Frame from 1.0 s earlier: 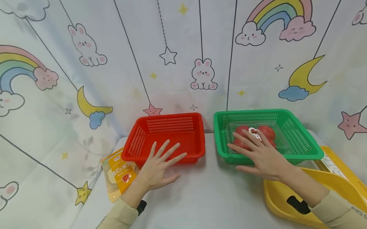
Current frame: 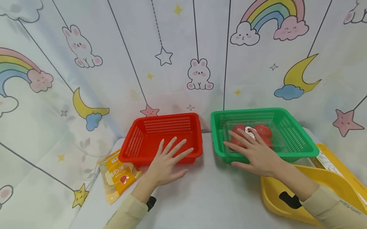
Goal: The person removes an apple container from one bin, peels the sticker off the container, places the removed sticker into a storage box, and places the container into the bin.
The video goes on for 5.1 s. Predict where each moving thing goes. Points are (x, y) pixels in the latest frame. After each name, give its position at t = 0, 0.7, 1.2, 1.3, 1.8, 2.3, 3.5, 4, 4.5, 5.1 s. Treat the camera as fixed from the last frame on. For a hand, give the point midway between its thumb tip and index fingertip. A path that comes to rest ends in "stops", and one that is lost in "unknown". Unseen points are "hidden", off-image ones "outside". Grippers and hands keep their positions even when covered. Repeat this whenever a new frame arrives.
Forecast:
clear plastic container of red fruit: (253, 135) (253, 135) (253, 135) (253, 135) (253, 135) (253, 135) (253, 137) (251, 135) (251, 134) (255, 127)
white sticker with red fruit picture: (251, 132) (251, 132) (251, 132) (251, 132) (251, 132) (251, 132) (252, 133) (248, 132) (248, 130) (253, 121)
left hand: (191, 160) (219, 150) (230, 146) (231, 145) (228, 144) (225, 146) (225, 147) (224, 148) (225, 148) (226, 143)
right hand: (231, 154) (239, 140) (253, 136) (256, 134) (268, 129) (271, 128) (276, 138) (275, 131) (275, 129) (280, 121)

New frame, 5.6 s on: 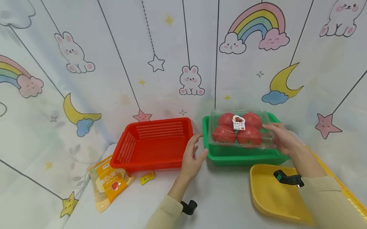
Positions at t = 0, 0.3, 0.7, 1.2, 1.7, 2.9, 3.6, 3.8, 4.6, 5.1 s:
clear plastic container of red fruit: (240, 128) (231, 134) (222, 147) (211, 169) (205, 186) (202, 189) stops
white sticker with red fruit picture: (239, 123) (230, 128) (221, 142) (210, 164) (203, 182) (201, 185) stops
left hand: (206, 142) (193, 144) (186, 148) (179, 166) (172, 183) (173, 185) (171, 182) (172, 180) (178, 180) (178, 181)
right hand: (266, 125) (259, 131) (253, 143) (244, 163) (238, 178) (231, 185) (235, 179) (236, 172) (201, 168) (196, 174)

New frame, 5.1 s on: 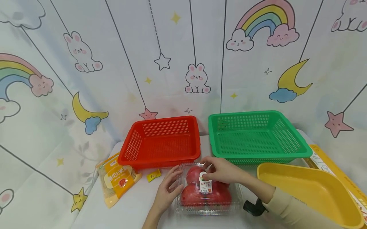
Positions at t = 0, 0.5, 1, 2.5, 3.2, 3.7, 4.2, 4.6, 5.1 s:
white sticker with red fruit picture: (206, 183) (205, 183) (206, 184) (253, 170) (275, 186) (275, 191) (274, 194) stops
right hand: (202, 173) (203, 176) (205, 176) (257, 162) (278, 177) (278, 182) (280, 176) (265, 173) (244, 174)

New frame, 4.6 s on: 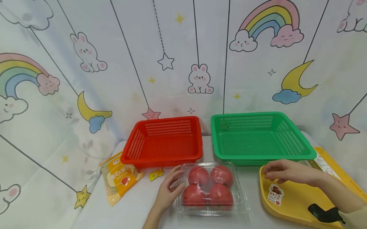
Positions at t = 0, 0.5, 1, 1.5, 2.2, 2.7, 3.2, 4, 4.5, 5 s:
clear plastic container of red fruit: (209, 187) (209, 187) (209, 187) (208, 188) (208, 188) (209, 191) (209, 188) (196, 157) (183, 145) (169, 135)
left hand: (185, 178) (181, 177) (182, 179) (181, 179) (181, 179) (178, 182) (171, 176) (153, 168) (140, 163) (137, 160)
right hand: (268, 174) (246, 175) (238, 181) (237, 181) (236, 181) (238, 183) (240, 177) (227, 150) (210, 137) (192, 127)

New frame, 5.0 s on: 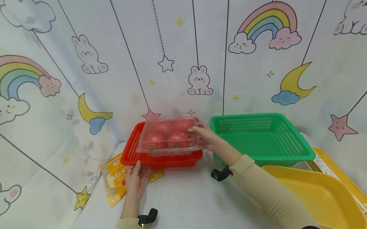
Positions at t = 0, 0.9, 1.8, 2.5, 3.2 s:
clear plastic container of red fruit: (169, 135) (159, 133) (158, 143) stops
right hand: (192, 128) (180, 126) (176, 137) (178, 138) (182, 132)

